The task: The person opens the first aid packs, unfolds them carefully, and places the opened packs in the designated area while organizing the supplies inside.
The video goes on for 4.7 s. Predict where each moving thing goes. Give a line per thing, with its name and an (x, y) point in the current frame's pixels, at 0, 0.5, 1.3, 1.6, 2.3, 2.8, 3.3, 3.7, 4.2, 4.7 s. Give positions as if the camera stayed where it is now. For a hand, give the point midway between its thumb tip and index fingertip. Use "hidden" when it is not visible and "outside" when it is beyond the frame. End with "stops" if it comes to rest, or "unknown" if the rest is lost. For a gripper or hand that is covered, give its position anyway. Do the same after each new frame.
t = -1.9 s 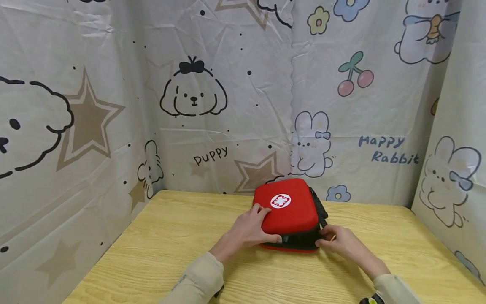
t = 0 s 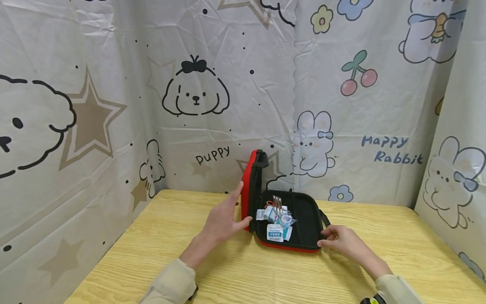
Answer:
red first aid case: (279, 213) (265, 211) (259, 215) stops
left hand: (247, 199) (224, 195) (204, 220) (202, 229) (241, 218) (255, 215) (257, 216) (259, 220) (269, 226) (266, 224)
right hand: (317, 237) (317, 237) (317, 237) (317, 236) (308, 228) (295, 224) (284, 224) (286, 234) (289, 237) (289, 242)

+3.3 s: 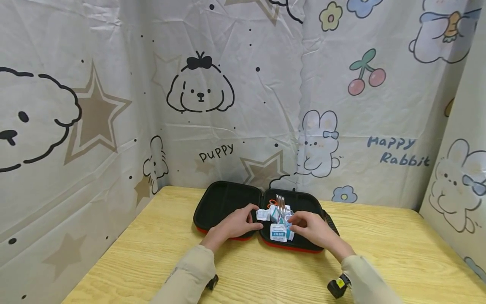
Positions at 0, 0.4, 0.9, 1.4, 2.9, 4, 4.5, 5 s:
white wipe packet with blue label: (279, 233) (279, 233) (279, 233) (276, 228) (213, 218) (226, 224) stops
left hand: (260, 215) (262, 219) (272, 226) (270, 223) (213, 210) (221, 207) (227, 204) (247, 201)
right hand: (288, 224) (289, 234) (292, 237) (292, 242) stops

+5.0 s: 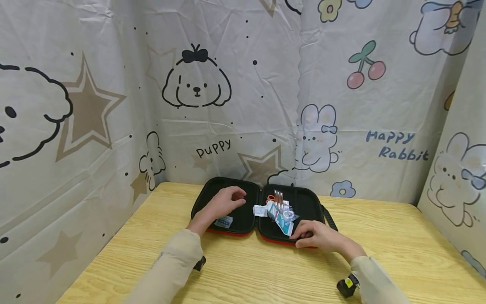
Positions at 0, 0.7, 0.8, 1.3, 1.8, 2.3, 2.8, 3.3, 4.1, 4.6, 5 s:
small white wipe packet: (260, 210) (261, 210) (260, 210) (260, 210) (252, 207) (222, 204) (208, 210) (210, 215) (220, 220) stops
left hand: (245, 197) (259, 206) (259, 208) (257, 209) (249, 207) (219, 204) (206, 209) (207, 214) (215, 216) (215, 216) (217, 208)

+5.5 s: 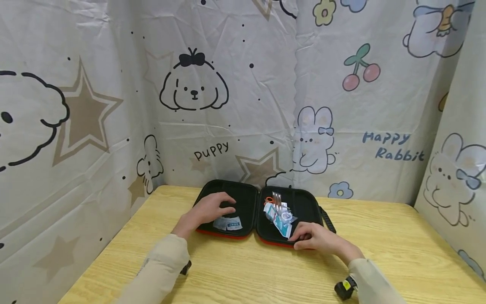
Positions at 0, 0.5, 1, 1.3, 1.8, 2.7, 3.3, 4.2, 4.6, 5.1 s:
teal and white bandage pack: (279, 221) (279, 221) (279, 221) (278, 220) (256, 206) (214, 189) (200, 190) (222, 201) (223, 200) (227, 201)
left hand: (235, 205) (264, 203) (268, 211) (264, 209) (244, 200) (209, 191) (194, 192) (215, 204) (216, 200) (218, 198)

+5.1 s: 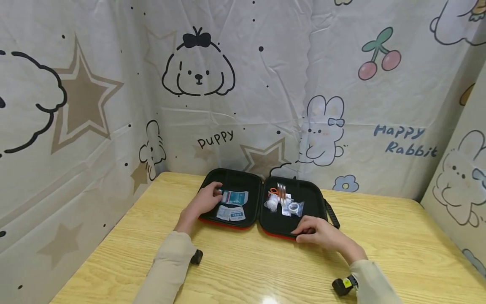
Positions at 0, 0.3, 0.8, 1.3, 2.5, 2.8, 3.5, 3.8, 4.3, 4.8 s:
white gauze roll: (273, 202) (273, 202) (273, 202) (273, 202) (270, 197) (266, 195) (227, 178) (216, 178) (216, 182) (223, 184)
left hand: (221, 189) (226, 189) (244, 188) (269, 193) (274, 198) (269, 195) (229, 178) (216, 176) (217, 180) (223, 182)

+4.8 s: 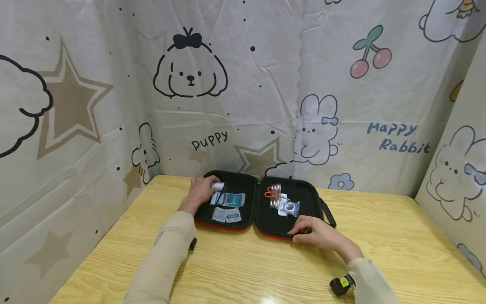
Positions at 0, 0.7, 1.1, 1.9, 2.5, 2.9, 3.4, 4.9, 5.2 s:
white gauze roll: (218, 186) (223, 188) (229, 187) (234, 185) stops
left hand: (218, 183) (216, 181) (221, 179) (227, 179) (249, 192) (257, 200) (260, 202) stops
right hand: (288, 235) (288, 234) (288, 235) (289, 235) (289, 235) (289, 235) (289, 235) (289, 202) (289, 205)

